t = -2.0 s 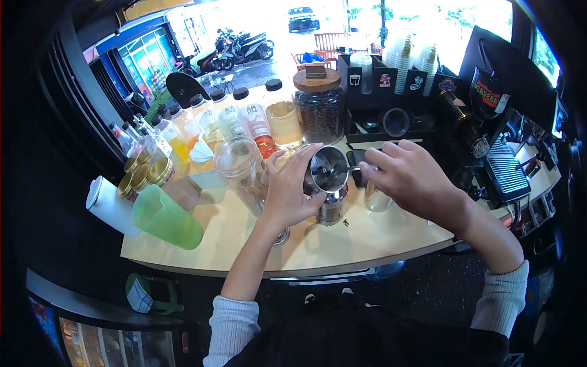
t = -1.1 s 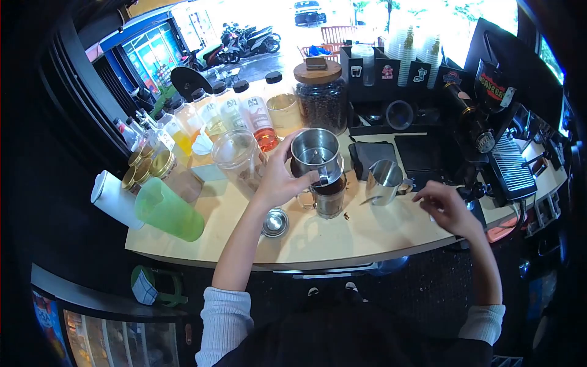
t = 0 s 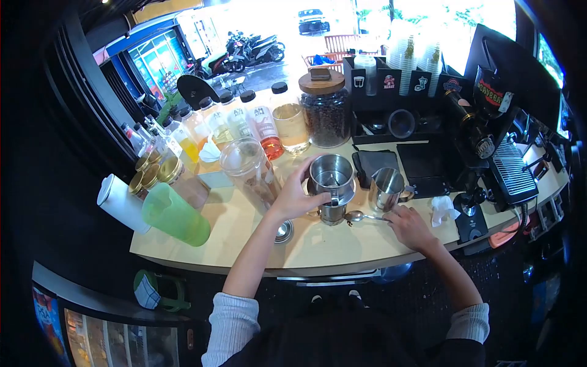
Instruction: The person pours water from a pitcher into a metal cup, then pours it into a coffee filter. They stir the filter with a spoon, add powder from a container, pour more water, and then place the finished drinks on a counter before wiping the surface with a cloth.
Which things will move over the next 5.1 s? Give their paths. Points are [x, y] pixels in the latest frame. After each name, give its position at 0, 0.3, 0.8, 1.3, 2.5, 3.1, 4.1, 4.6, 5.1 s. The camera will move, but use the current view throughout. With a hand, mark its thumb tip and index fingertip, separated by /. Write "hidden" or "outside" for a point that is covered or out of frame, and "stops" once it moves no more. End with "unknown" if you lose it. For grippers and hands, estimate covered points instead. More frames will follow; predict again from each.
white plastic spoon: hidden hidden hidden hidden [244, 185] [252, 186] [273, 166] [359, 165] [361, 164]
left hand: [333, 199]/[324, 154] [331, 202]/[323, 154] [250, 185]/[214, 164] [271, 200]/[245, 168] stops
right hand: [391, 225]/[388, 218] [387, 227]/[386, 218] [345, 187]/[349, 184] [240, 165]/[239, 163] [256, 168]/[263, 166] [273, 176]/[279, 174] [304, 163]/[314, 163] [378, 172]/[385, 171] [379, 171]/[386, 169]

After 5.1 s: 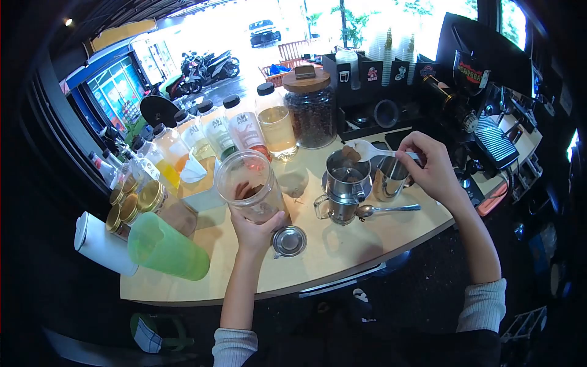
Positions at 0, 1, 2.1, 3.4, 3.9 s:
clear plastic powder container: [251, 187] hidden [254, 186] [260, 178] [260, 178]
white plastic spoon: [381, 152] [377, 163] [277, 147] hidden hidden
right hand: [400, 156]/[406, 153] [402, 165]/[406, 162] [309, 140]/[314, 135] [394, 148]/[395, 136] [412, 170]/[409, 162]

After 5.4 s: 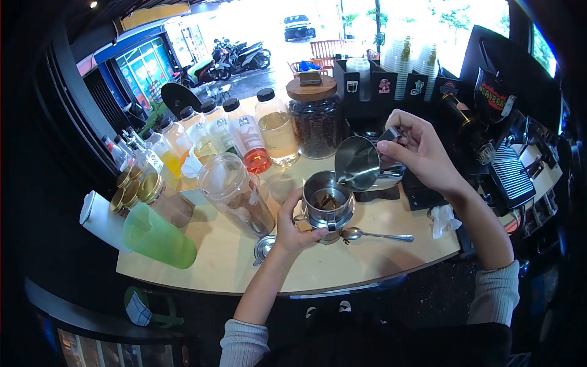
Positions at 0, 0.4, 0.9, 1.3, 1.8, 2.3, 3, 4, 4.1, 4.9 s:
small steel pitcher: [367, 164] [358, 163] [357, 163] [356, 163] [356, 153] [358, 158] [349, 147] [354, 160] [351, 160] [353, 150]
right hand: [378, 144]/[389, 143] [366, 145]/[381, 141] [363, 149]/[377, 142] [363, 148]/[377, 141] [361, 138]/[376, 131] [365, 142]/[381, 135] [354, 134]/[369, 126] [361, 146]/[377, 138] [355, 145]/[371, 138] [358, 139]/[372, 130]

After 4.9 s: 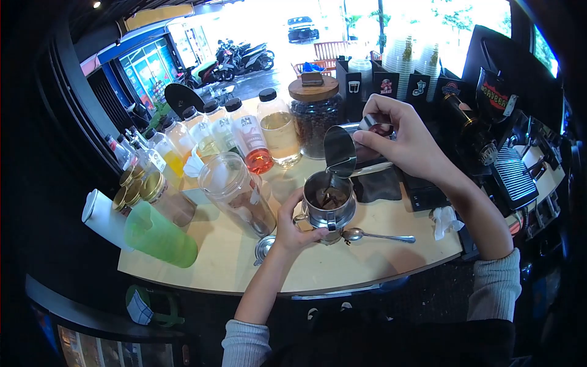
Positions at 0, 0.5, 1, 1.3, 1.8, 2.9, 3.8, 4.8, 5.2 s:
steel coffee drip filter: [328, 198] [329, 199] [328, 198] [327, 198] [327, 198] [324, 202] [328, 193] [328, 185] [325, 183]
long metal spoon: [379, 237] [379, 237] [379, 237] [379, 237] [378, 236] [308, 197] [358, 207] [346, 214] [355, 197]
small steel pitcher: [353, 149] [391, 164] [391, 205] [389, 201] [383, 199] stops
left hand: [328, 231]/[314, 189] [328, 231]/[315, 189] [329, 231]/[314, 190] [328, 231]/[313, 189] [326, 231]/[312, 187] [320, 229]/[307, 182] [335, 219]/[319, 164] [325, 215]/[329, 156] [326, 213]/[323, 153]
right hand: [358, 138]/[373, 129] [393, 150]/[405, 148] [403, 188]/[410, 192] [401, 189]/[404, 191] [399, 246]/[401, 238] [332, 199]/[332, 186] [369, 239]/[358, 222] [376, 250]/[367, 230] [381, 239]/[367, 221]

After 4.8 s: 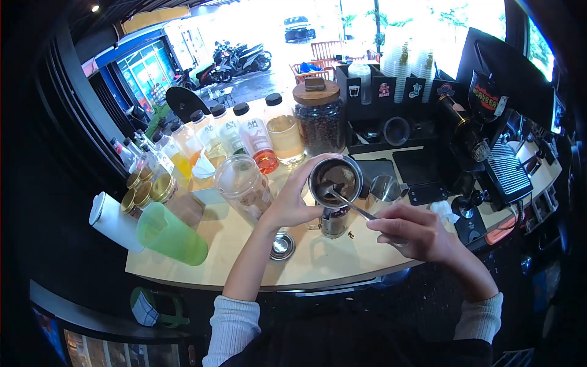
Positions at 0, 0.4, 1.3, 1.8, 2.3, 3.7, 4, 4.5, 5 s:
long metal spoon: [353, 206] [361, 191] [356, 201] [360, 202] [360, 192] [369, 184] [373, 181] [369, 168] [363, 168]
left hand: [333, 209]/[335, 157] [333, 207]/[330, 155] [334, 213]/[328, 159] [331, 213]/[326, 158] [334, 211]/[328, 159] [332, 215]/[336, 164] [331, 215]/[337, 165] [329, 210]/[326, 163] [320, 209]/[312, 158]
right hand: [379, 238]/[370, 219] [383, 228]/[370, 212] [379, 237]/[368, 218] [380, 239]/[370, 221] [377, 233]/[369, 215] [395, 180]/[385, 186] [395, 165]/[388, 177] [389, 159]/[380, 163] [372, 163]/[371, 164]

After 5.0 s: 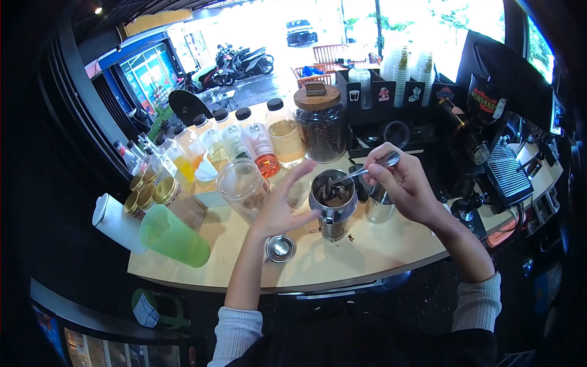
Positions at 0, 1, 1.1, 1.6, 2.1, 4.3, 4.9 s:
long metal spoon: [360, 172] [309, 160] [304, 160] [295, 166] [298, 166] hidden [292, 170]
small steel pitcher: [380, 205] [383, 203] [384, 204] [384, 167] [359, 154] [350, 151] [368, 158]
left hand: [319, 212]/[312, 163] [311, 164]/[314, 157] [309, 163]/[312, 156] [301, 171]/[304, 159] [304, 168]/[307, 159] unknown
right hand: [369, 167]/[368, 168] [403, 201]/[403, 204] [402, 200]/[402, 206] [404, 145]/[409, 154] [365, 133]/[378, 137] [351, 139]/[366, 133] [370, 143]/[386, 138]

